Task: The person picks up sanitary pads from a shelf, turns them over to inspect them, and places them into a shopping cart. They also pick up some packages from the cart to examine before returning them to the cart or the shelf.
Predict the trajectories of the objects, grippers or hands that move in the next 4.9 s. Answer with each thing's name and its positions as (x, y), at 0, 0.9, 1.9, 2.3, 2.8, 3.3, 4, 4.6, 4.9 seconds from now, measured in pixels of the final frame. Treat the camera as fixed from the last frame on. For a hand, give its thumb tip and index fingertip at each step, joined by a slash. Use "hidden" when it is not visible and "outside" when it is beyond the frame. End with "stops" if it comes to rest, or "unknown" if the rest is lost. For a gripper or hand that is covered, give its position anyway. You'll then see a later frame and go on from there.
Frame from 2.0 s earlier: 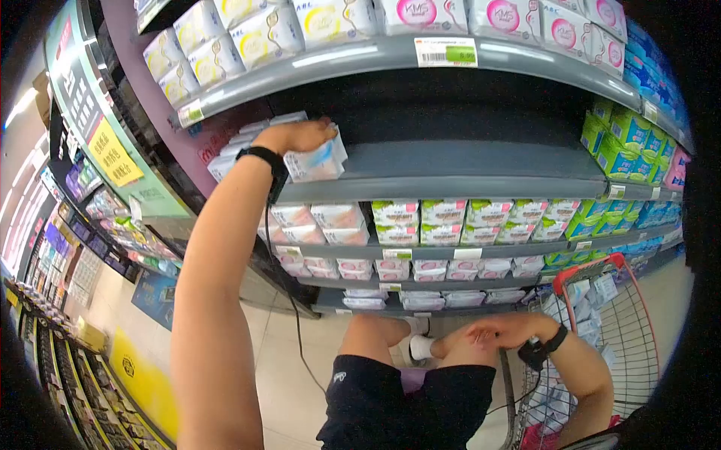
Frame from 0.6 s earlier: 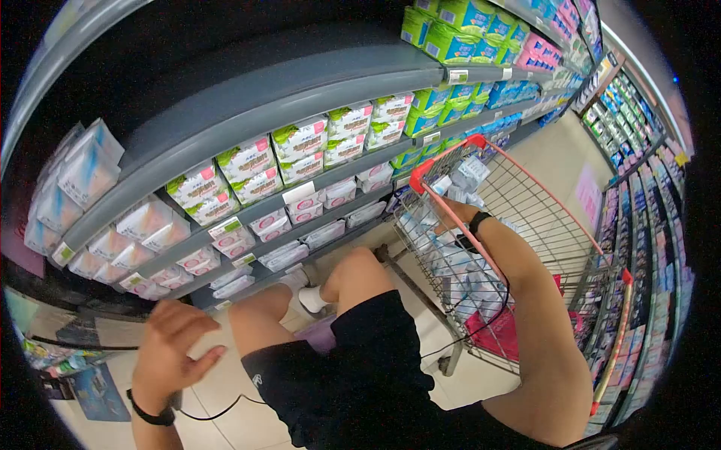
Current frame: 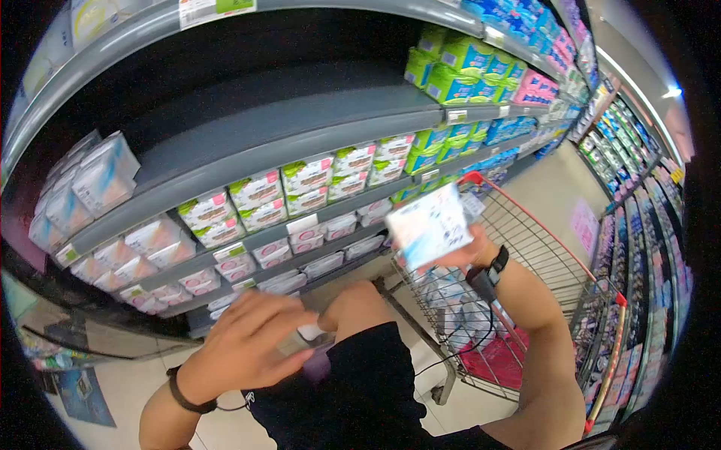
white and blue ABC sanitary pad pack: (429, 226) (338, 283) (237, 134) (141, 106) (124, 135) stops
left hand: (306, 355)/(308, 315) (341, 294)/(335, 263) (224, 146)/(252, 111) (136, 114)/(141, 83) (120, 132)/(127, 116) (130, 121)/(120, 120) (126, 137)/(112, 131) (110, 134)/(108, 124) (125, 131)/(122, 127)
right hand: (475, 228)/(405, 218) (363, 271)/(341, 290) (368, 328)/(354, 324) (361, 326)/(357, 315) (361, 329)/(355, 316) (365, 327)/(356, 316) (367, 325)/(362, 317) (445, 175)/(425, 188) (503, 187)/(493, 193)

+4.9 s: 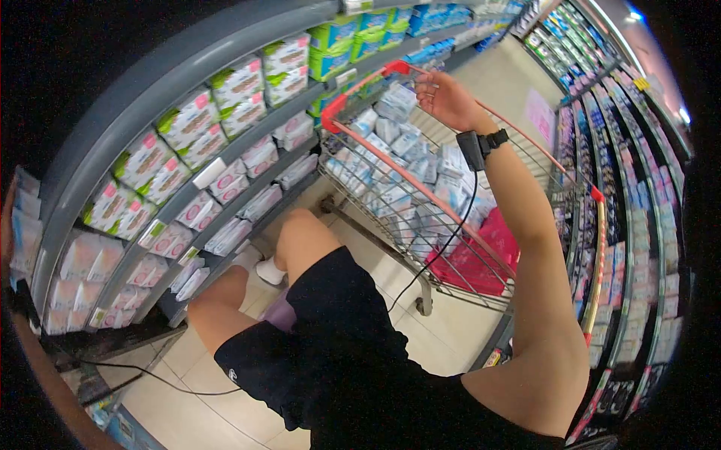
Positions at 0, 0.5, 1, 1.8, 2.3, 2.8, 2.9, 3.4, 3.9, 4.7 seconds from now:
white and blue ABC sanitary pad pack: hidden hidden (459, 124) (258, 272) (262, 269) (263, 273) (267, 275) (42, 165) hidden (29, 173)
right hand: (432, 72)/(420, 80) (432, 234)/(423, 218) (470, 124)/(459, 109) (281, 287)/(255, 247) (281, 273)/(251, 234) (280, 282)/(281, 238) (283, 292)/(280, 248) (303, 318)/(280, 299) (300, 307)/(284, 293) (303, 298)/(286, 283)

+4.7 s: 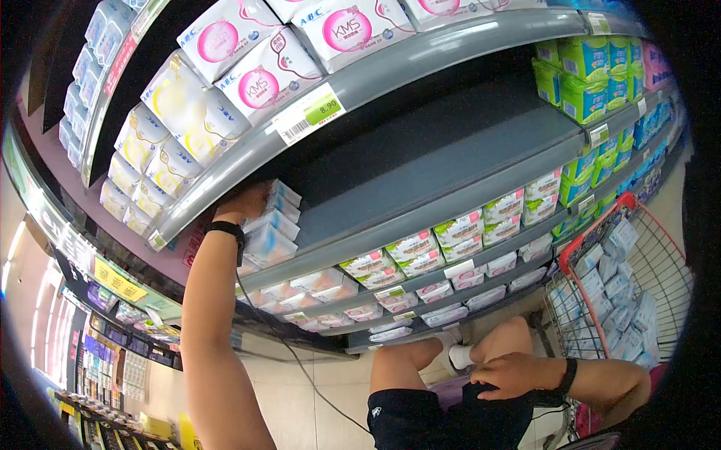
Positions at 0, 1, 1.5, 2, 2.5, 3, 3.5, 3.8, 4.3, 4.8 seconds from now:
white and blue ABC sanitary pad pack: hidden hidden hidden hidden (618, 304) (452, 393) (451, 368) (454, 369) (451, 374) (450, 378)
left hand: (261, 195)/(272, 174) (279, 250)/(253, 220) (396, 421)/(395, 416) (449, 436)/(448, 432) (459, 441)/(458, 437) (457, 428)/(453, 392) (439, 388)/(422, 356) (442, 396)/(421, 352) (442, 397)/(418, 357) (455, 391)/(442, 367)
right hand: (479, 399)/(475, 383) (480, 407)/(475, 391) (626, 256)/(602, 255) (593, 342)/(594, 333) (623, 302)/(623, 281) (453, 403)/(470, 381) (470, 379)/(472, 342) (469, 370)/(464, 346) (462, 380)/(461, 342) (462, 387)/(461, 345)

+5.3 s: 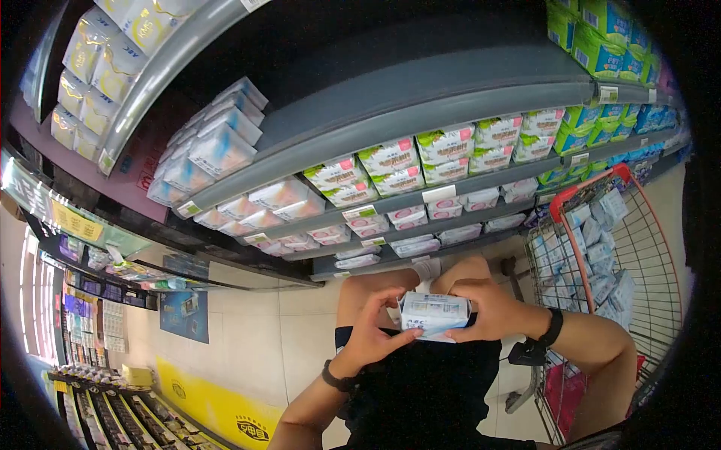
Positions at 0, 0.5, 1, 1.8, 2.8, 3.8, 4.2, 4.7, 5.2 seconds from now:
white and blue ABC sanitary pad pack: (434, 316) (417, 307) (277, 115) (273, 124) stops
white and blue ABC sanitary pad pack: hidden hidden hidden hidden hidden (621, 194) (434, 323) (439, 310) (436, 317)
left hand: (418, 330)/(400, 290) (403, 321)/(406, 286) (272, 134)/(259, 86) (265, 138)/(261, 92) (313, 329)/(308, 346) (339, 325)/(326, 333) (427, 338)/(406, 272) (445, 349)/(412, 277) (441, 350)/(408, 290)
right hand: (449, 336)/(455, 308) (446, 332)/(449, 297) (451, 346)/(442, 319) (452, 346)/(443, 323) (647, 164)/(644, 172) (641, 192)/(619, 184) (458, 294)/(429, 309) (451, 321)/(441, 308) (456, 356)/(454, 272)

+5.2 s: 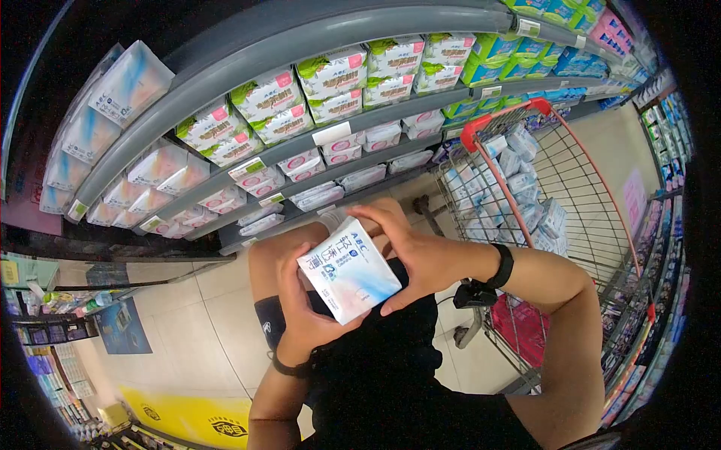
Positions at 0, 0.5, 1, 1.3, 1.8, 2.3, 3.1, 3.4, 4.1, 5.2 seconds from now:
white and blue ABC sanitary pad pack: (349, 271) (348, 284) (360, 285) (363, 286) (369, 285) (377, 296) (355, 270) (369, 263) (354, 279) (127, 35)
left hand: (366, 307)/(307, 245) (362, 322)/(311, 255) (370, 322)/(332, 257) (370, 318)/(336, 260) (374, 319)/(342, 265) (393, 323)/(350, 263) (382, 303)/(322, 256) (366, 301)/(327, 266) (344, 297)/(338, 258) (105, 55)/(107, 21)
right hand: (385, 312)/(358, 214) (389, 309)/(351, 232) (393, 315)/(352, 242) (389, 319)/(353, 242) (383, 325)/(352, 242) (384, 336)/(350, 263) (369, 296)/(352, 224) (372, 267)/(368, 214) (374, 292)/(361, 254) (380, 312)/(361, 269)

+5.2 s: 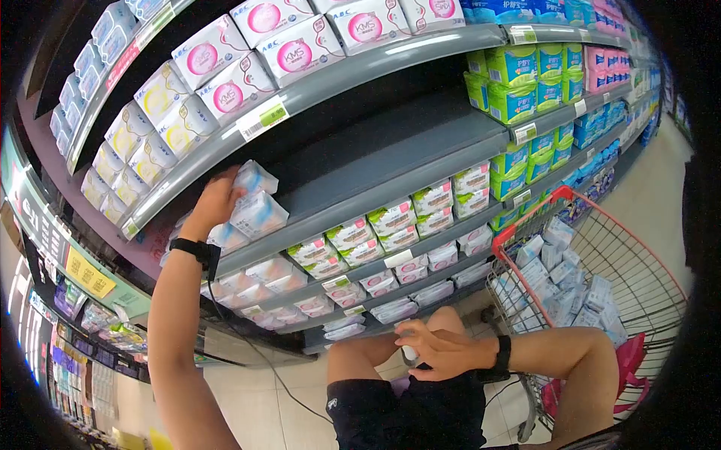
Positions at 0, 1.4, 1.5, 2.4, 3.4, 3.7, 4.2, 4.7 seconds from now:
white and blue ABC sanitary pad pack: (255, 180) (274, 192) (274, 192) (256, 188) hidden hidden hidden hidden
left hand: (243, 191)/(240, 167) (284, 203)/(265, 175) (284, 202)/(263, 176) (378, 411)/(359, 419) (415, 424)/(394, 422) (418, 420)/(394, 424) (414, 409)/(395, 413) (406, 401)/(392, 400)
right hand: (413, 372)/(399, 339) (414, 369)/(400, 342) (414, 370)/(400, 342) (418, 325)/(444, 323) (518, 283)/(522, 271) (505, 295)/(507, 278) (516, 291)/(519, 269) (547, 226)/(534, 221)

